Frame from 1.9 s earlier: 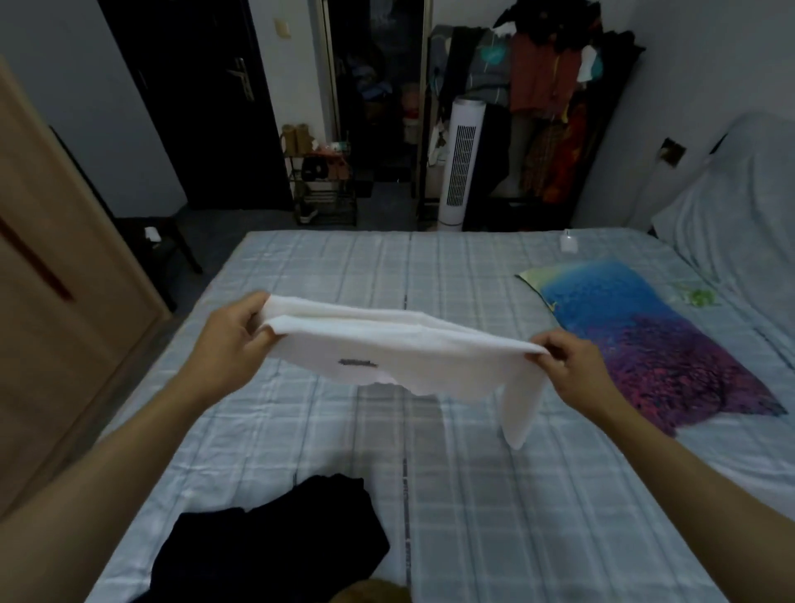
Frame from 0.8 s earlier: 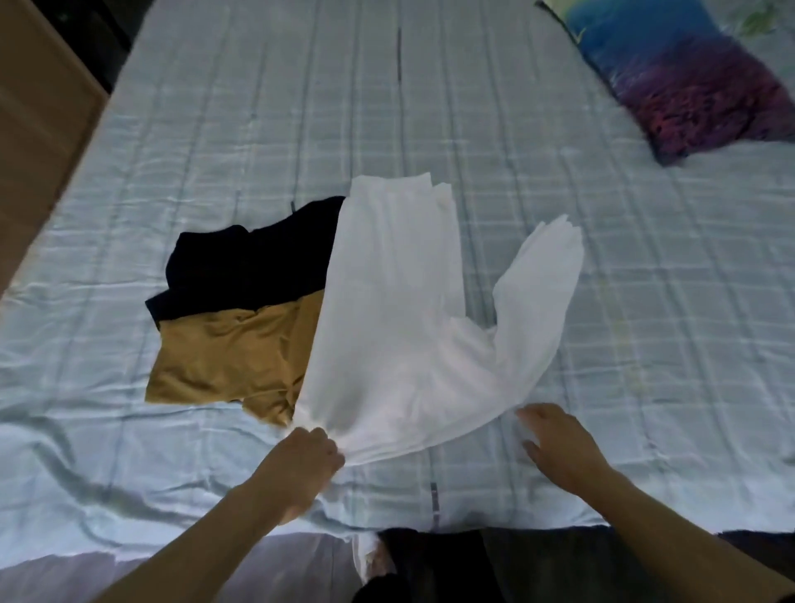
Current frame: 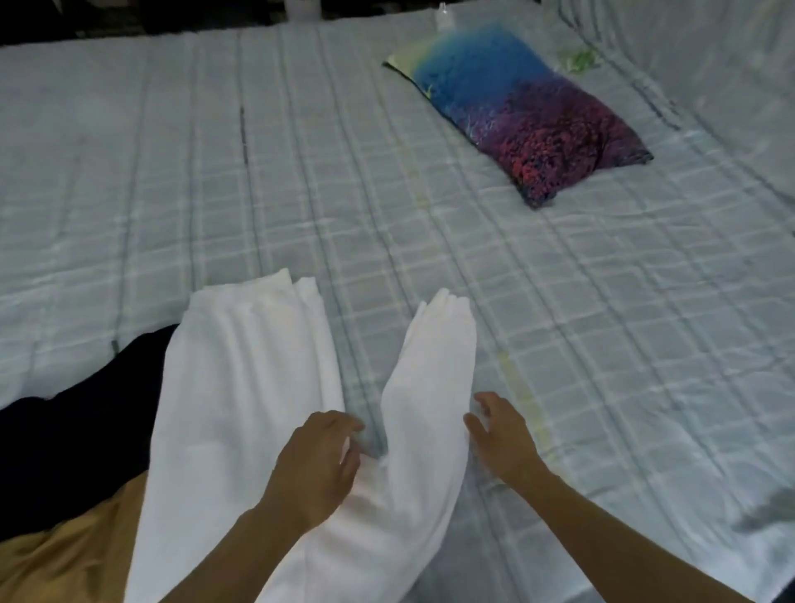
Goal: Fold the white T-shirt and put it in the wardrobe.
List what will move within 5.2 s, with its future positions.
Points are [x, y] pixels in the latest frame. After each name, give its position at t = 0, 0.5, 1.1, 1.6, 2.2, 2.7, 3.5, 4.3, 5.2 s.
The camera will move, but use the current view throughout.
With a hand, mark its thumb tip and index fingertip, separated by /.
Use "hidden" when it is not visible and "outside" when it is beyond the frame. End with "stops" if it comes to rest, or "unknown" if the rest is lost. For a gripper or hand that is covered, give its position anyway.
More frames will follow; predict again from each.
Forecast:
white long-sleeved T-shirt: [283, 429] [272, 403] [275, 379] [318, 386] [323, 383] [330, 382] [316, 398] [290, 422] [266, 425]
left hand: [353, 449]/[363, 430] [420, 327]/[421, 318] [435, 315]/[430, 321] [528, 300]/[536, 304] [534, 350]/[550, 340] [558, 368]/[555, 345] [360, 228]/[398, 241] [250, 352]/[247, 337] [204, 325]/[200, 311]
right hand: [467, 418]/[474, 400] [462, 328]/[465, 336] [456, 322]/[457, 322] [553, 329]/[559, 326] [577, 341]/[569, 353] [601, 346]/[581, 363] [414, 282]/[398, 249] [306, 406]/[311, 371] [247, 393]/[261, 356]

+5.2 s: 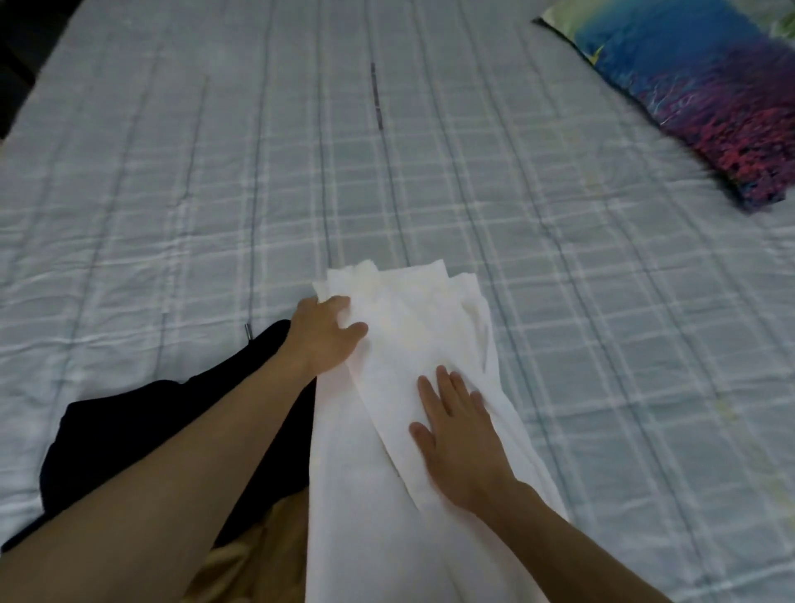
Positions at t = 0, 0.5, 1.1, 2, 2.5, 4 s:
white long-sleeved T-shirt: [410, 448] [410, 453] [423, 521] [423, 521] [426, 521] [423, 410]
left hand: [361, 322]/[349, 303] [399, 399]/[388, 348] outside/[446, 528] outside outside [360, 343]/[356, 342]
right hand: [416, 417]/[426, 369] [426, 469]/[439, 414] outside/[461, 554] outside outside [517, 370]/[524, 379]

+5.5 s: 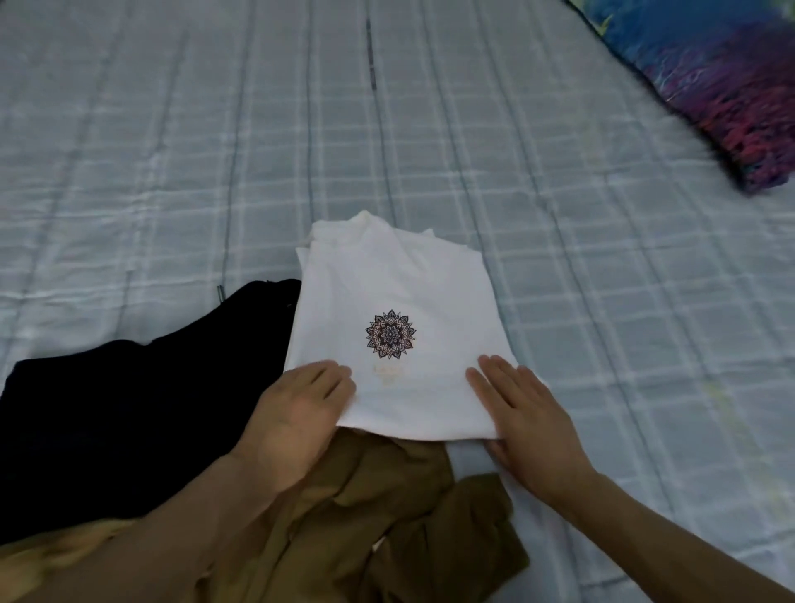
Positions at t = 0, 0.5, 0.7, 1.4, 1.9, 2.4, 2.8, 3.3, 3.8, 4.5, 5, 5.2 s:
white long-sleeved T-shirt: [397, 333] [410, 423] [423, 396] [423, 337] [417, 335] [420, 334] [432, 359] hidden hidden hidden hidden hidden
left hand: [315, 438]/[339, 397] [349, 523]/[363, 507] [332, 425]/[341, 416] [376, 322]/[386, 289] [400, 342]/[396, 295] [351, 387]/[381, 338] [338, 414]/[366, 362] unknown
right hand: [490, 441]/[478, 377] [525, 540]/[508, 489] [538, 456]/[525, 418] [482, 308]/[480, 277] [431, 345]/[441, 299] [460, 387]/[450, 333] [526, 422]/[506, 351] unknown

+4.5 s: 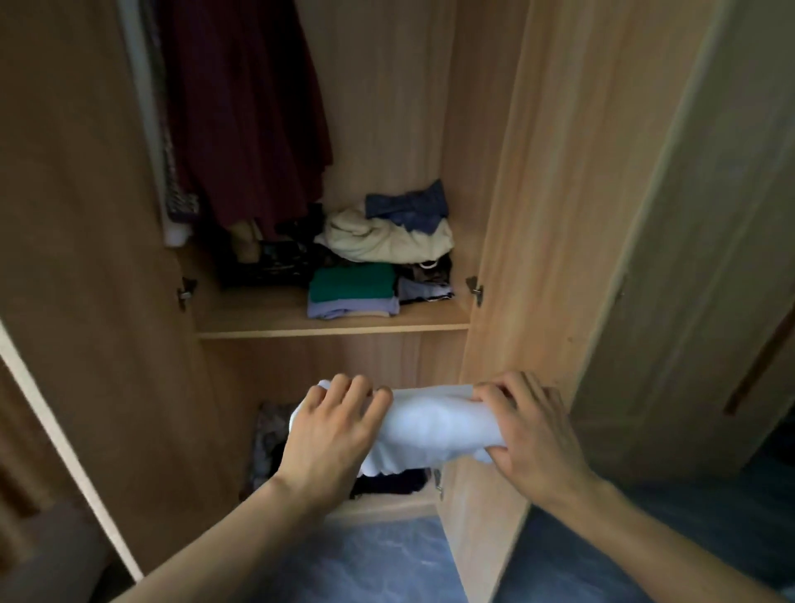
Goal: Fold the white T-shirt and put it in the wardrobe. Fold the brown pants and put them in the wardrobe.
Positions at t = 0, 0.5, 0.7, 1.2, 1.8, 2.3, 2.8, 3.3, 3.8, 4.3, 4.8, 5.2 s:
white long-sleeved T-shirt: [416, 426] [320, 334] [305, 318] [334, 278] [356, 231] [357, 267] [363, 277] [363, 277] [363, 277] [363, 277] hidden hidden
left hand: [342, 447]/[367, 406] [253, 367]/[277, 330] [249, 339]/[267, 310] [295, 292]/[306, 270] [327, 245]/[335, 238] [326, 291]/[336, 277] [349, 275]/[343, 267] [348, 261]/[342, 254] [383, 266]/[387, 263] [518, 320]/[533, 311] outside outside
right hand: [492, 457]/[476, 404] [370, 347]/[353, 315] [352, 325]/[337, 301] [373, 287]/[364, 263] [386, 253]/[378, 239] [376, 277]/[376, 266] [367, 271]/[371, 269] [372, 268]/[379, 258] [407, 283]/[422, 268] [542, 337]/[579, 308] outside unknown

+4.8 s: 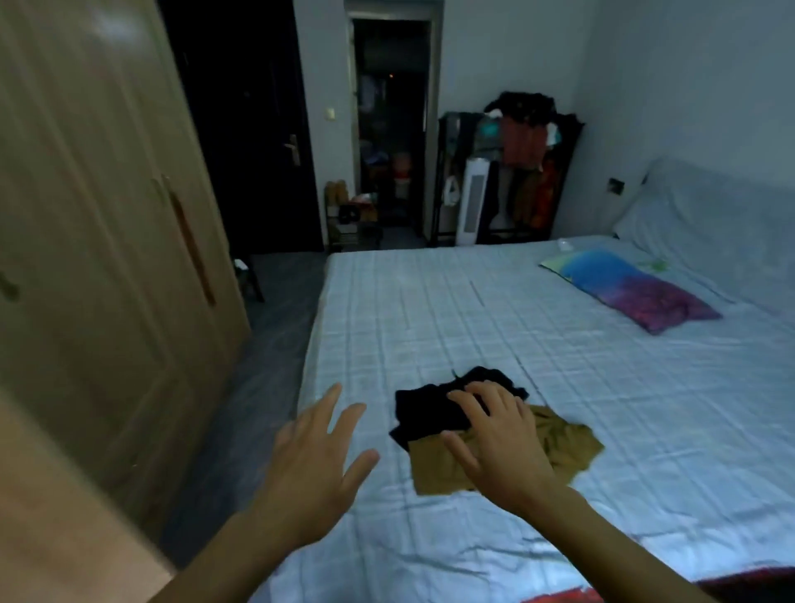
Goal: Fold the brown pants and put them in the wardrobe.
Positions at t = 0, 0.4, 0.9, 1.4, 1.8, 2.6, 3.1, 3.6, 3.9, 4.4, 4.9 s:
brown pants: [528, 445] [528, 445] [528, 445] [528, 445] [528, 445] [528, 445] [533, 417] [532, 377] [524, 356] [581, 275] [588, 272]
left hand: [375, 446]/[361, 397] [482, 437]/[469, 405] [482, 406]/[472, 390] [535, 407]/[518, 398] [575, 453]/[561, 446] [553, 487]/[554, 486] [540, 392]/[541, 390] [549, 277]/[552, 278] [547, 248]/[549, 250] [532, 187]/[540, 181] [530, 180]/[540, 171]
right hand: [443, 430]/[450, 395] [577, 450]/[587, 416] [587, 424]/[602, 400] [622, 407]/[625, 388] [607, 436]/[599, 425] [573, 492]/[555, 470] [572, 439]/[566, 432] [546, 375]/[545, 358] [579, 357]/[580, 355] [665, 198]/[673, 194] [672, 182]/[666, 174]

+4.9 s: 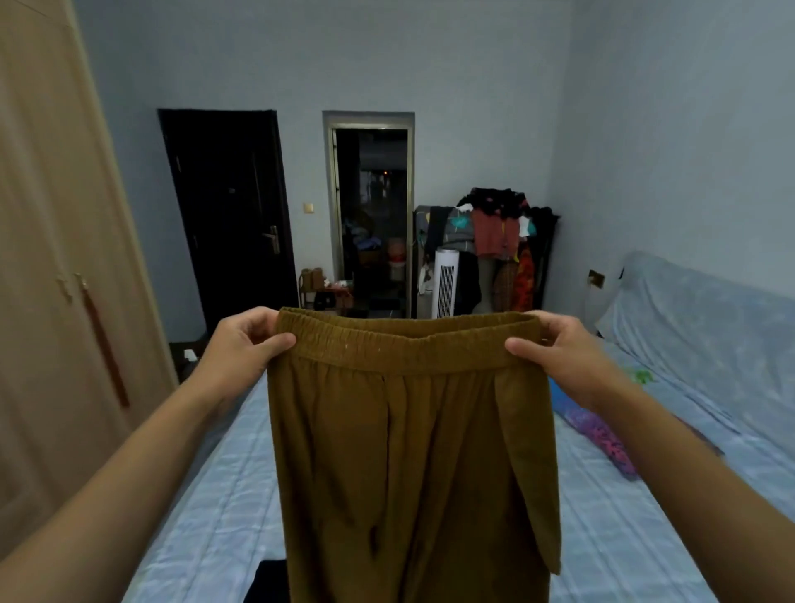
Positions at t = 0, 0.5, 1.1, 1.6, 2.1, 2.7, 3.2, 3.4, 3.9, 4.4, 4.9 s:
brown pants: [416, 458] [406, 476] [386, 504] [394, 520] [377, 522] [382, 511] [400, 521] [401, 545] [419, 553] [424, 543] [420, 539]
left hand: [293, 335]/[300, 325] [285, 383]/[299, 366] [254, 405]/[253, 395] [277, 415]/[278, 404] [260, 404]/[263, 407] [276, 436]/[270, 418] [347, 422]/[337, 421] [395, 440]/[386, 437] [401, 479]/[414, 449] [383, 505]/[372, 452] [400, 518]/[403, 463]
right hand: [503, 342]/[500, 327] [485, 379]/[482, 355] [481, 421]/[488, 406] [478, 402]/[476, 391] [482, 438]/[491, 428] [484, 423]/[486, 417] [447, 422]/[453, 422] [406, 444]/[417, 448] [403, 471]/[411, 446] [430, 454]/[428, 445] [433, 453]/[428, 446]

